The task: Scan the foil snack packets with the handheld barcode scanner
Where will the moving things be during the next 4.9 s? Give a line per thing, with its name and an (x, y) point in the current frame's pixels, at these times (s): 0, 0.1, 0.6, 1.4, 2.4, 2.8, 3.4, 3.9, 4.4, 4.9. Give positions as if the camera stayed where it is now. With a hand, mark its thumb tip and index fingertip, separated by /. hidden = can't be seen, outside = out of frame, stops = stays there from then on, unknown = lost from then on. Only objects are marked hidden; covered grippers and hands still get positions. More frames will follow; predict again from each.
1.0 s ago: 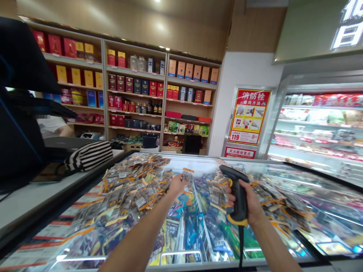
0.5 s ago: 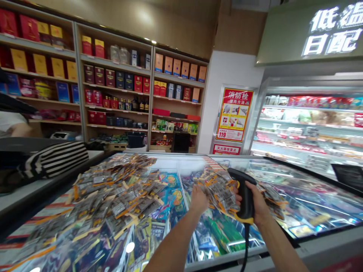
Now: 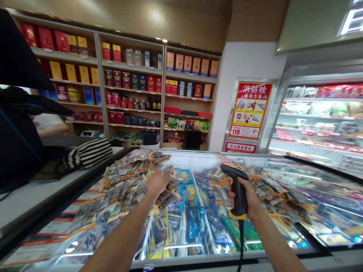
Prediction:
black and yellow barcode scanner: (238, 191) (234, 191) (229, 191) (218, 198) (218, 201) (217, 201) (233, 190) (257, 189) (229, 187) (226, 190)
orange-edged foil snack packet: hidden hidden hidden (160, 186) (177, 181) (183, 179) (186, 181) (218, 190) hidden hidden
left hand: (167, 178)/(163, 175) (163, 180)/(158, 179) (174, 194)/(173, 187) (160, 190)/(157, 186) unknown
right hand: (237, 179)/(231, 182) (233, 179)/(227, 182) (229, 179)/(223, 183) (216, 185)/(210, 189) (216, 184)/(209, 190) (214, 184)/(208, 191) (231, 177)/(225, 181) (256, 179)/(252, 181) (231, 177)/(226, 180) (224, 179)/(219, 182)

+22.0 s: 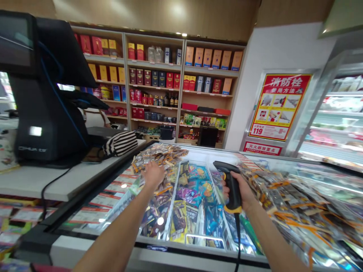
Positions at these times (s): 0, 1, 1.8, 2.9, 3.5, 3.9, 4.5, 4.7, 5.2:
black and yellow barcode scanner: (233, 187) (226, 191) (258, 186) (231, 187) (229, 190) (233, 193) (238, 192) (251, 187) (278, 192)
orange-edged foil snack packet: hidden (187, 168) (204, 174) hidden hidden hidden hidden hidden hidden
orange-edged foil snack packet: hidden hidden hidden hidden hidden (194, 169) (201, 171) (202, 175) (241, 182)
left hand: (165, 167)/(158, 163) (185, 164)/(184, 161) (202, 170)/(198, 167) (161, 171)/(154, 168) unknown
right hand: (230, 173)/(225, 177) (224, 173)/(217, 180) (257, 173)/(251, 177) (229, 174)/(224, 179) (226, 175)/(220, 180) (230, 177)/(224, 182) (235, 175)/(229, 180) (249, 172)/(243, 177) (274, 178)/(267, 181)

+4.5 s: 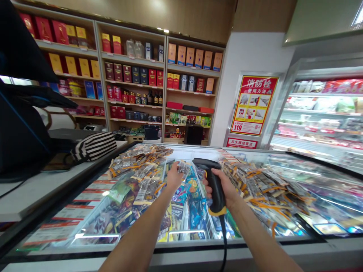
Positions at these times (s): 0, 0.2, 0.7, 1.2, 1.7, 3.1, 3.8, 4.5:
black and yellow barcode scanner: (214, 186) (226, 179) (248, 182) (225, 183) (201, 191) (234, 180) (204, 187) (205, 190)
orange-edged foil snack packet: (183, 169) (185, 173) (221, 176) hidden hidden hidden hidden hidden
orange-edged foil snack packet: hidden hidden hidden hidden (155, 176) (219, 180) hidden hidden
left hand: (183, 168)/(180, 164) (185, 171)/(182, 167) (227, 182)/(212, 175) (182, 172)/(173, 165) (154, 175)/(152, 174) (220, 187)/(217, 183) (168, 187)/(160, 171) (169, 170)/(168, 169)
right hand: (211, 170)/(206, 176) (224, 166)/(219, 171) (246, 170)/(240, 172) (223, 171)/(218, 175) (198, 176)/(193, 182) (232, 168)/(227, 172) (201, 172)/(197, 178) (202, 173)/(197, 180)

